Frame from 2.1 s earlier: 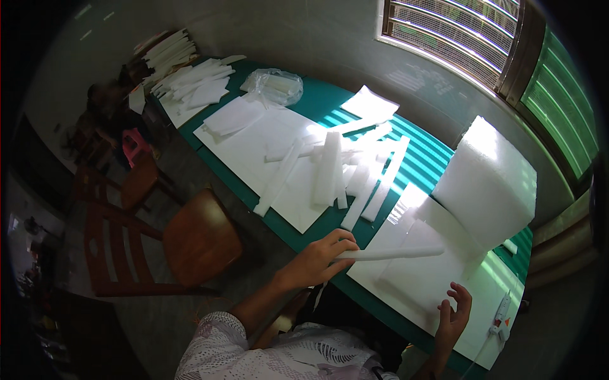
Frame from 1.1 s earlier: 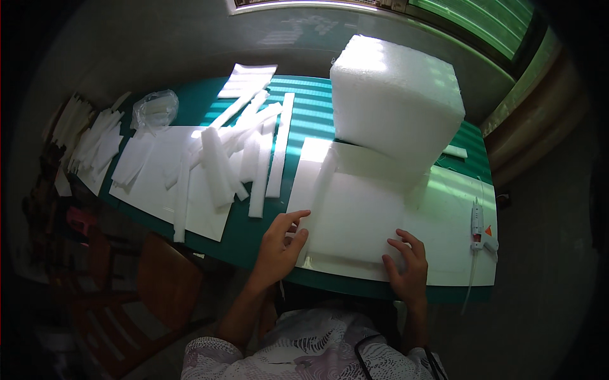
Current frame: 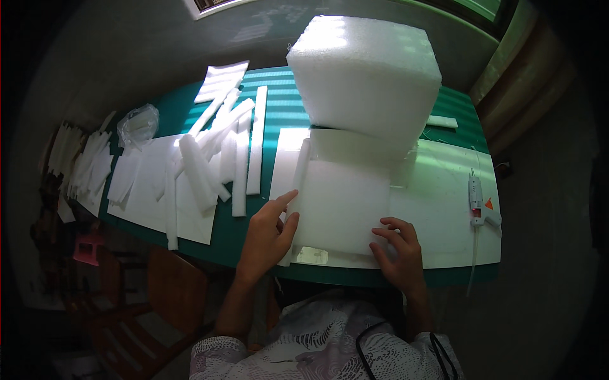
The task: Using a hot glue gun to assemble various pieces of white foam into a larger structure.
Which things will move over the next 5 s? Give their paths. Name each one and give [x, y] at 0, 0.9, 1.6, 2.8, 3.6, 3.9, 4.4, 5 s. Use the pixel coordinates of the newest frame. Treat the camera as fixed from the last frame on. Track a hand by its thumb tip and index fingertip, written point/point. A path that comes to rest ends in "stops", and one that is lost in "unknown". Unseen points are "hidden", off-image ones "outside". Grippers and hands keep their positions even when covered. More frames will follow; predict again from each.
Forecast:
long white foam strip: [296, 198] [295, 199] [293, 201] [270, 216] stops
white hot glue gun: [476, 201] [476, 201] [479, 192] [353, 160] stops
left hand: [296, 216]/[294, 191] [284, 204]/[290, 188] [289, 215]/[295, 195] [268, 240]/[265, 220] stops
right hand: [374, 247]/[377, 232] [489, 225]/[488, 201] [478, 207]/[475, 198] [346, 178]/[353, 174] stops

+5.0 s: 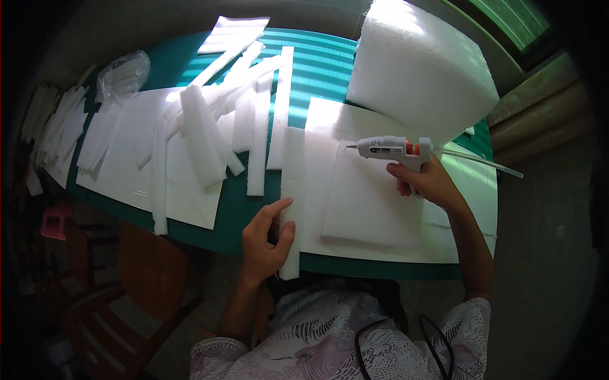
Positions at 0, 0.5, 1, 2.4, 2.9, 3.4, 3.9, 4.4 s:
white hot glue gun: [393, 150] [396, 149] [403, 153] [392, 187] [391, 187] [395, 186] [388, 221] [385, 220]
right hand: [389, 168]/[392, 165] [390, 167]/[393, 161] [397, 171]/[399, 170] [386, 207]/[391, 201] [385, 206]/[391, 202] [389, 205]/[394, 200] [386, 237]/[393, 229] [381, 238]/[388, 229]

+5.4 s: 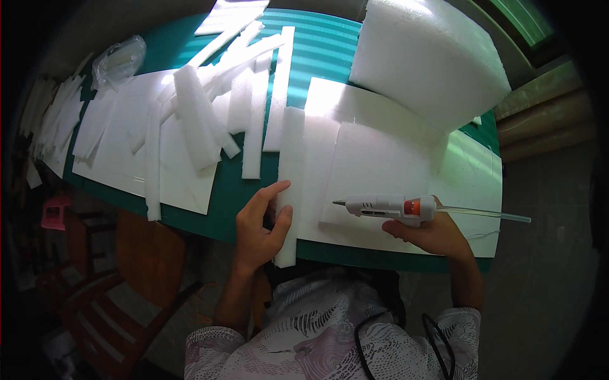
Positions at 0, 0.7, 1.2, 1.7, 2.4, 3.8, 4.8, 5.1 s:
long white foam strip: [291, 181] [291, 182] [327, 180] [333, 183] stops
white hot glue gun: [390, 206] [419, 200] [441, 187] [441, 187] [437, 190] stops
left hand: [287, 208]/[284, 183] [287, 207]/[283, 181] [322, 199]/[328, 151] [329, 203]/[335, 157] [328, 199]/[329, 161] [332, 156]/[337, 128] [332, 157]/[342, 132] [332, 157]/[342, 132]
right hand: [385, 228]/[392, 216] [407, 220]/[413, 213] [428, 204]/[432, 203] [429, 203]/[432, 203] [426, 206]/[431, 206] stops

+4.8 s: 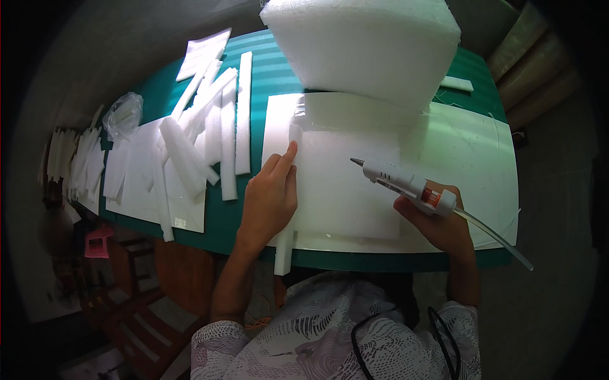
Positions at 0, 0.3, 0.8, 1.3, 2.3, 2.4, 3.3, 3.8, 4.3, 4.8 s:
white hot glue gun: [408, 185] [409, 185] [411, 183] [412, 180] [421, 175] [422, 174] [425, 173] [420, 174] [443, 172] [460, 172]
short white foam strip: hidden hidden hidden hidden hidden hidden [182, 149] [174, 148] [166, 157] [263, 161]
wide white foam piece: [182, 158] [182, 158] [182, 158] [182, 158] [182, 158] [182, 158] [182, 158] [182, 158] [196, 160] [275, 182]
narrow white foam strip: [228, 142] [228, 142] [228, 142] [228, 142] [213, 156] [211, 159] [204, 193] stops
left hand: [290, 169]/[295, 143] [290, 168]/[296, 143] [291, 169]/[291, 147] [268, 165]/[273, 148] [198, 202]/[192, 178] [196, 207]/[184, 182] [199, 182]/[188, 168] [193, 173]/[186, 161] [164, 173]/[154, 160] [242, 204]/[215, 169]
right hand: [394, 205]/[409, 202] [395, 204]/[409, 200] [397, 205]/[409, 197] [399, 202]/[412, 200] [412, 193]/[415, 193] [413, 192]/[416, 192] [414, 192]/[417, 188] [410, 195]/[413, 192] [428, 189]/[428, 189] [443, 190]/[442, 184]

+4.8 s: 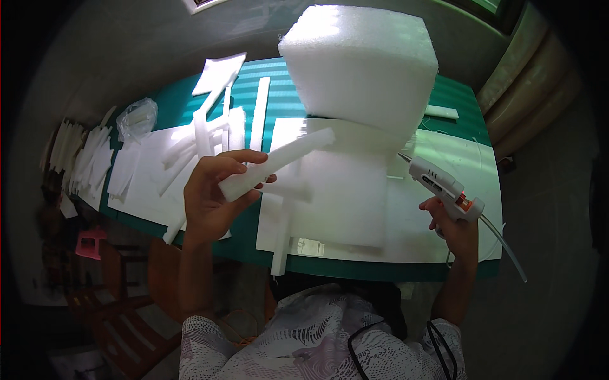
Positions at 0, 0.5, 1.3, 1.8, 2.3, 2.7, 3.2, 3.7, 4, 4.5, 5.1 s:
white hot glue gun: [443, 186] [452, 189] [458, 188] [454, 184] [455, 190] [447, 189] [444, 191] stops
short white foam strip: [276, 161] [294, 159] [182, 100] [212, 109] [344, 192] [343, 194] [371, 190] [372, 190] [373, 192] stops
wide white foam piece: [281, 187] [279, 187] [217, 130] [185, 164] stops
left hand: [255, 195]/[236, 164] [264, 166]/[259, 146] [180, 125]/[162, 118] [213, 145]/[195, 140] [307, 245]/[304, 239] [344, 249]/[347, 226] [372, 226]/[376, 208] [371, 229]/[375, 198] [373, 233]/[377, 200] [372, 234]/[375, 197] [373, 235]/[378, 202]
right hand: [428, 202]/[427, 198] [437, 203]/[436, 200] [443, 203]/[441, 204] [441, 199]/[438, 202] [441, 205]/[439, 204] [435, 205]/[432, 202] [434, 206]/[431, 202] stops

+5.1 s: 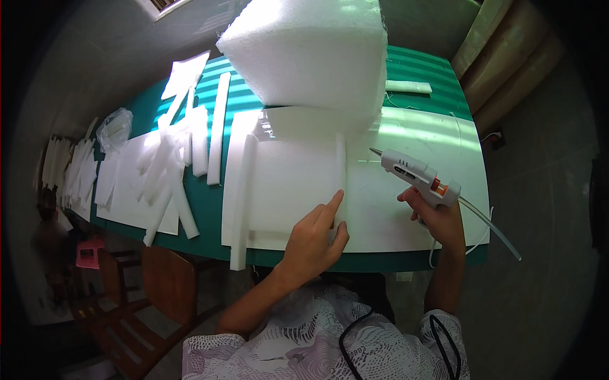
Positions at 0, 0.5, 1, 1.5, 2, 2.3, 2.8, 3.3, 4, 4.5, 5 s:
white hot glue gun: [418, 176] [411, 172] [390, 158] [389, 156] [391, 156] [396, 170] [393, 191] [395, 190] [400, 217] [397, 225] [397, 225]
short white foam strip: [341, 180] [332, 177] [329, 182] [329, 181] [329, 180] [328, 179] [327, 178] [327, 177] [326, 176] [326, 176] hidden
right hand: [405, 193]/[404, 189] [401, 191]/[401, 184] [381, 175]/[387, 176] [380, 173]/[390, 182] [382, 176]/[390, 179] [389, 188]/[393, 188] [387, 208]/[394, 209] [387, 207]/[397, 212] [394, 233]/[401, 230] [393, 242]/[401, 237] [393, 242]/[399, 235]

